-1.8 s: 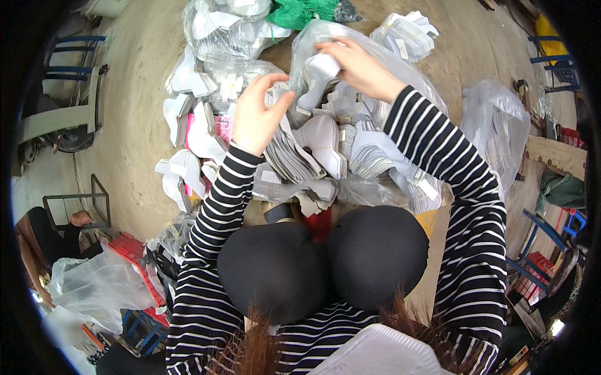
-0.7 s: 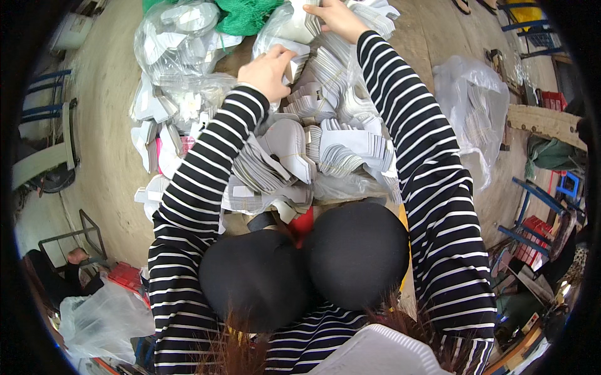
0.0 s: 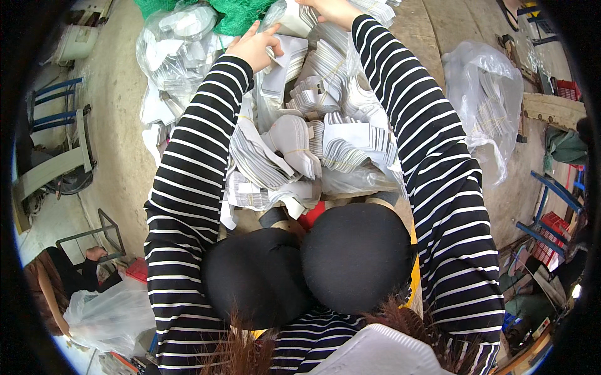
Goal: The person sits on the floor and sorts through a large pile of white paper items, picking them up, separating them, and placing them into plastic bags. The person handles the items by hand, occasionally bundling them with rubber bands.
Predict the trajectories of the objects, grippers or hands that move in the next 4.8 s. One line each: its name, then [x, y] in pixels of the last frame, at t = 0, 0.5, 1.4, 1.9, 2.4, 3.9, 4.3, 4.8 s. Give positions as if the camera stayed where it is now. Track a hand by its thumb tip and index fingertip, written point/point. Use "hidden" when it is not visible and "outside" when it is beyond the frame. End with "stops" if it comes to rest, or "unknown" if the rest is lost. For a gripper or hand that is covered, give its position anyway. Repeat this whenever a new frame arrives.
large clear plastic bag: [333, 89] [335, 88] [353, 77] [339, 80] stops
small labeled bundle of white cutouts: [290, 42] [287, 46] [277, 65] stops
thick rubber-banded bundle of white cutouts: [319, 80] [319, 80] [319, 80] [324, 80] [329, 75] [344, 99] [348, 87] [345, 89]
stepped bundle of white cutouts: [357, 145] [357, 145] [357, 145] [374, 155] [367, 179] [364, 157] stops
left hand: [261, 58]/[275, 55] [249, 58]/[275, 55] [244, 85]/[261, 74] [353, 138]/[355, 133] [356, 161]/[361, 156] [314, 124]/[317, 102] [307, 102]/[314, 85] [304, 108]/[311, 89]
right hand: [293, 3]/outside [294, 5]/outside [337, 93]/[341, 45] [342, 114]/[358, 81] [350, 93]/[355, 63] [361, 115]/[364, 118] [371, 96]/[373, 101] [373, 106]/[354, 76]

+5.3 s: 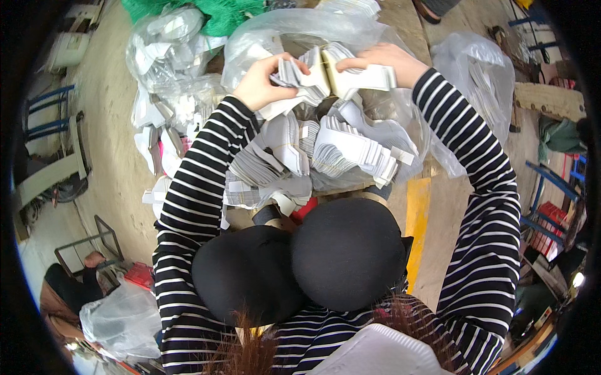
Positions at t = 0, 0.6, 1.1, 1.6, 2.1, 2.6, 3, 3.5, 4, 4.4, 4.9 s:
thick rubber-banded bundle of white cutouts: [324, 75] [332, 75] [353, 72] [363, 79] stops
stack of rounded white cutouts: [285, 141] [285, 141] [285, 141] [285, 141] [276, 134] [272, 128] [149, 182] [183, 154] [193, 150] [207, 139] [199, 151]
long fanned bundle of white strips: [220, 132] [220, 132] [220, 132] [220, 132] [220, 132] [220, 132] [220, 132] [220, 132] [232, 137] [236, 137] [232, 135]
left hand: [295, 91]/[303, 74] [312, 93]/[320, 75] [308, 97]/[303, 53] [224, 143]/[224, 132] [223, 147]/[223, 137] [274, 167]/[266, 131] [145, 192]/[148, 180] [181, 162]/[185, 160] [195, 157]/[198, 160] [208, 147]/[205, 149] [188, 132]/[153, 133]
right hand: [359, 76]/[337, 67] [370, 82]/[356, 68] [391, 78]/[375, 66] [372, 125]/[349, 104] [303, 146]/[281, 127] [251, 73]/[253, 85] [246, 81]/[245, 88] [263, 120]/[255, 115] [222, 184]/[214, 175] [229, 158]/[231, 151] [227, 155]/[229, 151]

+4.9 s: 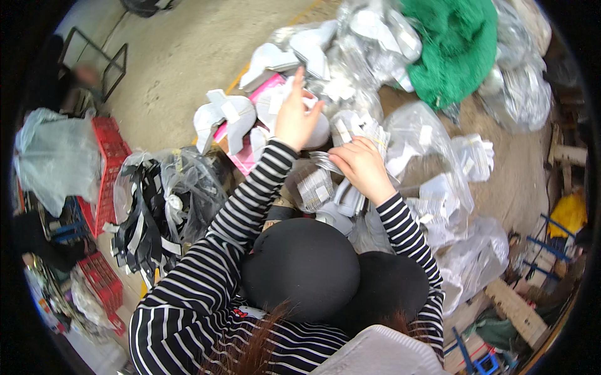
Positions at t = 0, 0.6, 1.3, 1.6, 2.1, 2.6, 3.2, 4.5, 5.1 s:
large clear plastic bag: [424, 164] [424, 164] [424, 164] [424, 164] [424, 164] [424, 164] [424, 164] [424, 164] [430, 227]
stepped bundle of white cutouts: [397, 232] [397, 232] [397, 232] [397, 232] [397, 232] [399, 248] [423, 214] [433, 219] [433, 219]
left hand: [321, 105]/[298, 68] [266, 86]/[240, 69] [270, 186]/[243, 157] [249, 144]/[219, 118] [413, 140]/[434, 104] [381, 246]/[411, 243] [411, 210]/[435, 185] [382, 211]/[405, 208] [372, 244]/[386, 243]
right hand: [334, 158]/[335, 155] [336, 159]/[337, 156] [352, 162]/[344, 152] [477, 184]/[480, 169] [416, 274]/[438, 253] [417, 264]/[413, 256] [447, 235]/[442, 228] [485, 264]/[498, 259] [440, 290]/[437, 281]

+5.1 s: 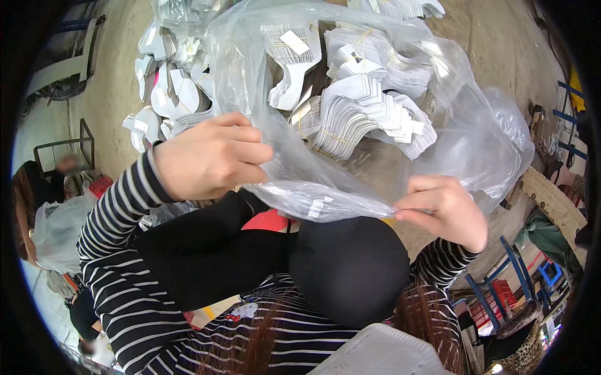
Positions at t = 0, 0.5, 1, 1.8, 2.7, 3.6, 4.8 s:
large clear plastic bag: [343, 127] [333, 108] [333, 106] [338, 110] [324, 97] [324, 96] [340, 110]
white paper tag: [304, 97] [351, 71] [399, 49] [413, 84] stops
rubber-banded bundle of curved white cutouts: [399, 7] [399, 7] [399, 7] [399, 7] [384, 6] [383, 6] [414, 0]
left hand: [235, 183]/[251, 177] [228, 179]/[240, 172] [227, 180]/[240, 172] [242, 183]/[258, 172] [244, 178]/[253, 174] [254, 184]/[263, 177] [200, 324]/[212, 297]
right hand: [403, 216]/[393, 203] [302, 97]/[303, 98] [424, 74]/[418, 67] [435, 100]/[439, 89] [406, 11]/outside [402, 7]/outside [433, 23]/[433, 6]

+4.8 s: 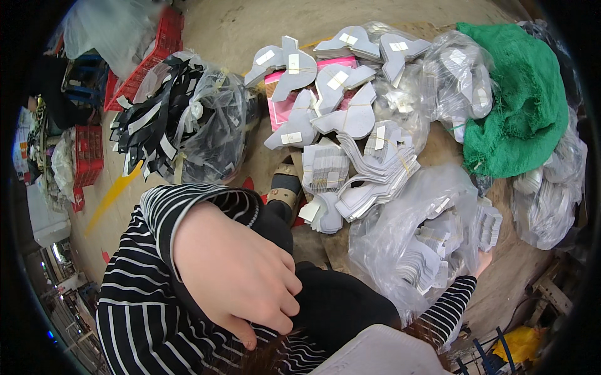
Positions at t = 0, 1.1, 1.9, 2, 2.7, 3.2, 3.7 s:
rubber-banded bundle of curved white cutouts: [486, 225] [460, 283] [446, 260] [446, 260] [452, 246] [449, 245] [451, 238]
left hand: [253, 341]/[279, 322] [393, 198]/[401, 191] [416, 260]/[443, 268] [422, 248]/[442, 255] [435, 231]/[452, 221] [429, 235]/[445, 229] [439, 225]/[455, 220]
right hand: [477, 243]/[488, 235] [454, 306]/[461, 297] [436, 280]/[430, 271] [442, 288]/[431, 270] [451, 282]/[438, 274] [453, 279]/[438, 265] [449, 275]/[430, 256]

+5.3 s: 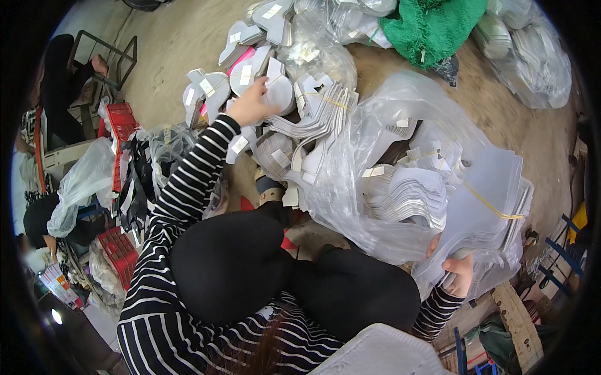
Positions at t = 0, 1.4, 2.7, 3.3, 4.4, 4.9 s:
stack of rounded white cutouts: [276, 91] [428, 144] [428, 247] [448, 262] [498, 254] [499, 234]
rubber-banded bundle of curved white cutouts: [484, 211] [410, 203] [408, 206] [425, 212] [453, 192] [456, 189]
left hand: [278, 109]/[267, 77] [466, 85]/[468, 135] [427, 180]/[406, 181] [442, 124]/[439, 170] [442, 184]/[445, 180] [431, 189]/[442, 187]
right hand: [443, 265]/[441, 236] [405, 238]/[446, 219] [432, 257]/[430, 238] [446, 276]/[448, 243] [495, 263]/[497, 244] [490, 250]/[495, 228]

